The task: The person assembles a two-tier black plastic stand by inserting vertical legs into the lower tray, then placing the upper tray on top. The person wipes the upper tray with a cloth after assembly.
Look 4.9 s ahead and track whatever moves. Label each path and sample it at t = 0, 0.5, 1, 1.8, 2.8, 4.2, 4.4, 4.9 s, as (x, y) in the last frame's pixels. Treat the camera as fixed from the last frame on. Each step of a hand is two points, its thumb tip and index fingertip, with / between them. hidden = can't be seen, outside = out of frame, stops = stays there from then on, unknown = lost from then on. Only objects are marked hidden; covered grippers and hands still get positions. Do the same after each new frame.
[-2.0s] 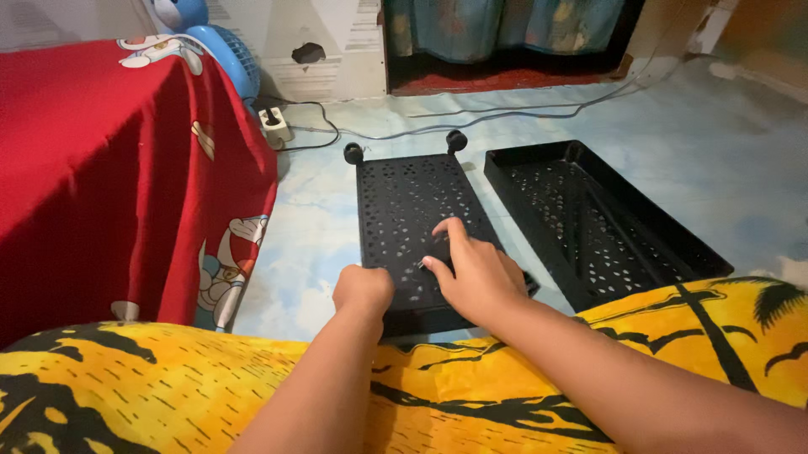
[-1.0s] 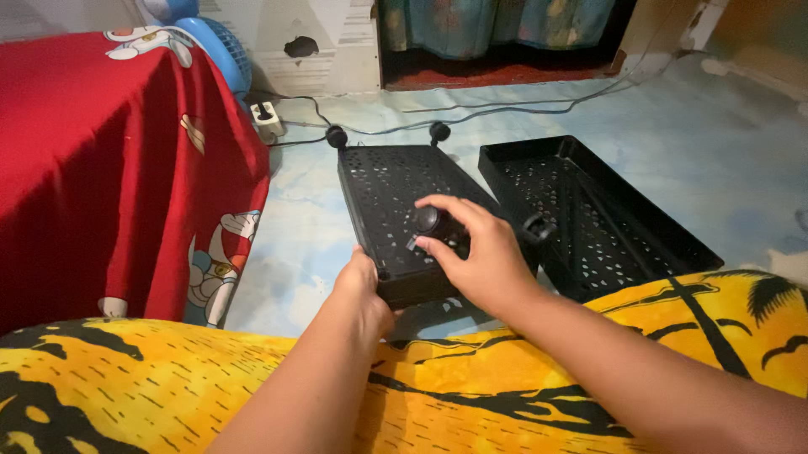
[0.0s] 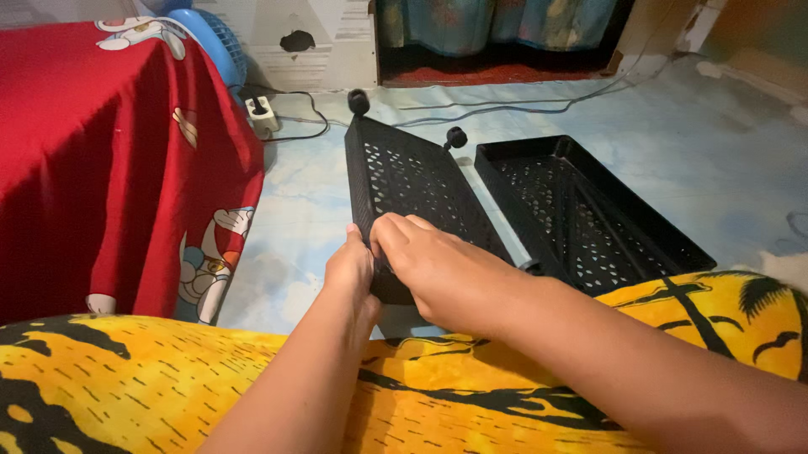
black perforated tray with wheels: (423, 195) (429, 187) (422, 182) (416, 171) (393, 162) (400, 205) (395, 211) (393, 209)
black caster wheel: hidden hidden hidden (362, 240) (428, 196) hidden hidden hidden
left hand: (347, 226)/(382, 239) (354, 222)/(384, 230) (343, 220)/(379, 232) (340, 212)/(381, 206) (345, 180)/(381, 179) (351, 235)/(351, 252) (354, 240)/(345, 258) (350, 225)/(293, 263)
right hand: (422, 276)/(387, 254) (396, 300)/(338, 218) (401, 307)/(370, 251) (359, 281)/(355, 219) (404, 249)/(402, 180) (475, 216)/(457, 222) (475, 213)/(450, 232) (459, 252)/(459, 259)

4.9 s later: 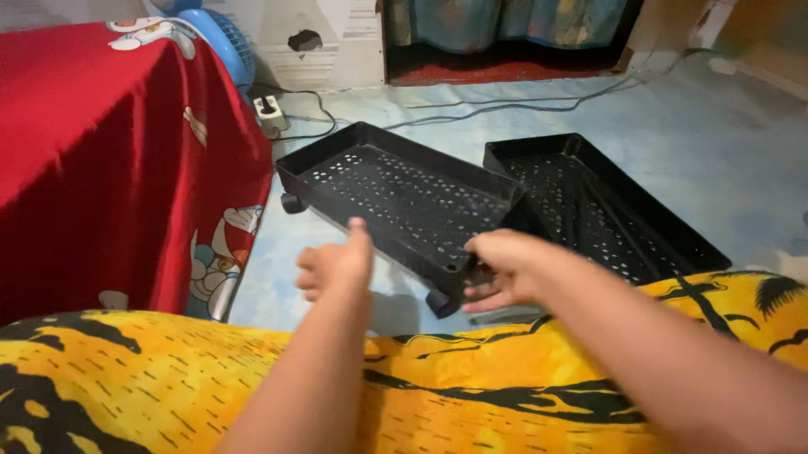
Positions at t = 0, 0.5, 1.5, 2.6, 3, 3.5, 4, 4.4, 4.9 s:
black perforated tray with wheels: (401, 208) (387, 206) (410, 208) (416, 208) (418, 207) stops
left hand: (359, 225)/(302, 264) (270, 244)/(247, 241) (286, 241)/(287, 250) (269, 248)/(300, 278) (278, 248)/(306, 275) (272, 230)/(295, 274) (289, 233)/(296, 274) (284, 239)/(285, 288) (501, 204)/(508, 204)
right hand: (469, 250)/(469, 258) (509, 205)/(507, 221) (531, 209)/(537, 201) (532, 275)/(539, 292) (527, 266)/(538, 280) (529, 265)/(541, 278) (530, 273)/(555, 265) (530, 276)/(546, 276) (672, 230)/(687, 233)

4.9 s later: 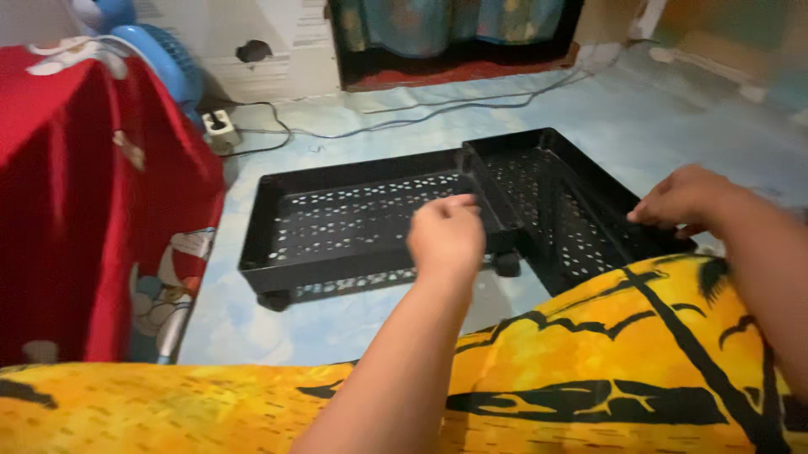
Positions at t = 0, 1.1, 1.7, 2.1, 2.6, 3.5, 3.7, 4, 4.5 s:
black leg rod: hidden (385, 181) (392, 207) (489, 170) (604, 115) (555, 134) (557, 126) (555, 117) (571, 113)
left hand: (459, 206)/(468, 205) (388, 148)/(395, 159) (267, 175)/(286, 173) (387, 217)/(405, 233) (455, 234)/(462, 213) (504, 241)/(514, 231) (504, 236)/(514, 227) stops
right hand: (627, 217)/(641, 218) (424, 266)/(423, 261) (468, 204)/(456, 218) (510, 146)/(491, 162) (600, 94)/(596, 110) (544, 126)/(557, 128) (541, 126)/(557, 129) (537, 128)/(552, 125) (538, 96)/(564, 150)

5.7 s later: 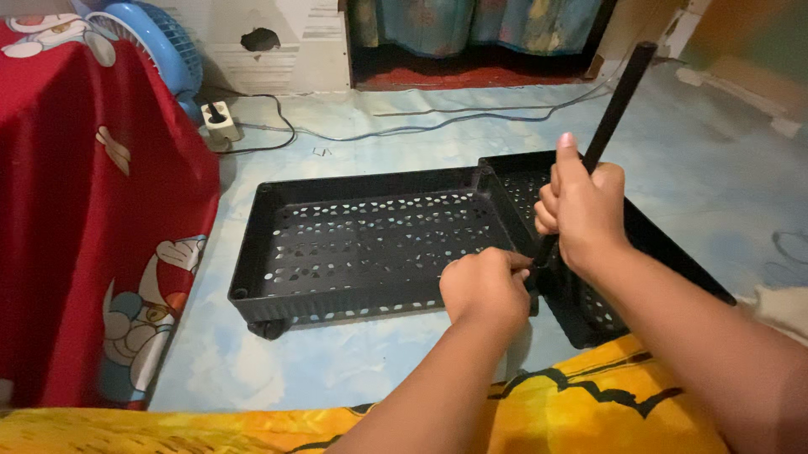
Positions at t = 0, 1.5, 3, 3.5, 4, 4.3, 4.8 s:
black leg rod: hidden hidden hidden (627, 221) (656, 185) (636, 170) (610, 142)
left hand: (516, 275)/(525, 266) (533, 266)/(526, 247) (646, 290)/(616, 282) (633, 282)/(622, 270) (634, 282)/(621, 259) (608, 280)/(595, 256) (517, 273)/(514, 250)
right hand: (567, 132)/(576, 191) (534, 178)/(542, 194) (637, 302)/(632, 286) (636, 284)/(636, 265) (629, 280)/(639, 254) (596, 278)/(618, 246) (518, 266)/(539, 229)

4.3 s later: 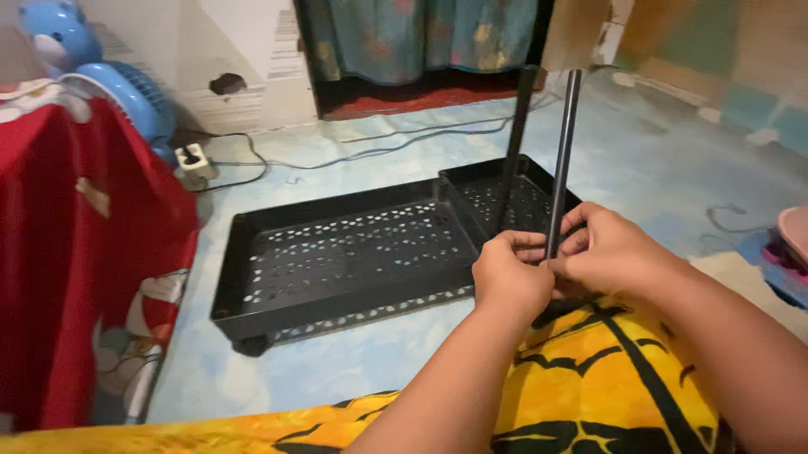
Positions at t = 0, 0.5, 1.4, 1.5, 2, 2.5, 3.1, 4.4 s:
black perforated tray with wheels: (347, 256) (347, 256) (347, 256) (347, 256) (360, 259) (365, 260) (360, 259) (356, 265)
black leg rod: (563, 166) (525, 148) (291, 167) (274, 182) (244, 201) (158, 214) (158, 215) (150, 221)
left hand: (552, 263)/(541, 244) (471, 265)/(467, 246) (276, 278)/(274, 255) (244, 281)/(242, 255) (212, 303)/(203, 317) (222, 300)/(213, 315) (214, 293)/(222, 304) (207, 307)/(212, 297)
right hand: (545, 264)/(561, 233) (471, 259)/(486, 225) (281, 276)/(290, 241) (265, 282)/(270, 246) (233, 294)/(240, 259) (210, 308)/(201, 244) (201, 309)/(206, 264) (191, 302)/(197, 273)

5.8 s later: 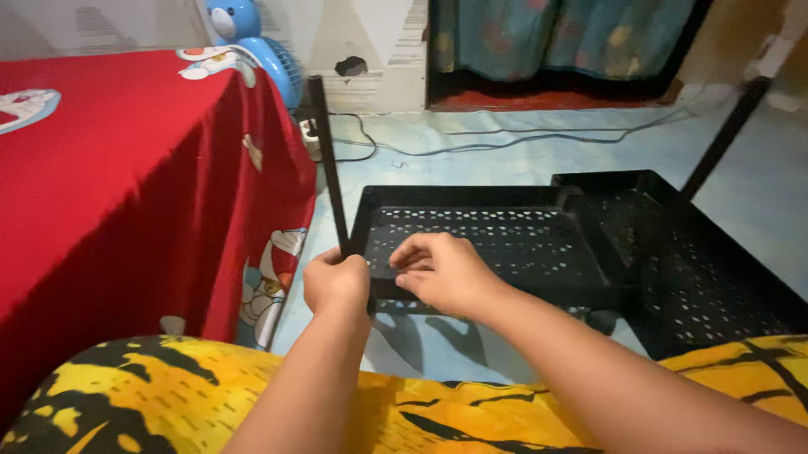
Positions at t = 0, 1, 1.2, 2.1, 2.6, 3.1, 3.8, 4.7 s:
black perforated tray with wheels: (480, 246) (482, 243) (482, 243) (482, 243) (482, 243) (479, 246) (470, 230) (460, 225)
black leg rod: (696, 180) (696, 180) (696, 180) (696, 180) (696, 180) (696, 180) (627, 190) (563, 196)
black leg rod: (331, 170) (331, 170) (331, 170) (331, 170) (331, 170) (331, 170) (336, 136) (348, 115)
black leg rod: hidden hidden hidden (686, 233) (704, 201) (645, 205) (605, 222) (574, 217)
left hand: (356, 265)/(346, 254) (678, 265)/(674, 264) (713, 265)/(686, 269) (725, 267)/(698, 273) (699, 254)/(696, 270) (608, 285)/(569, 278) (547, 299)/(508, 273) (545, 289)/(523, 288)
right hand: (401, 280)/(396, 265) (695, 255)/(688, 259) (718, 263)/(710, 265) (680, 284)/(691, 286) (683, 242)/(688, 259) (650, 236)/(635, 235) (609, 244)/(601, 248) (586, 241)/(576, 242)

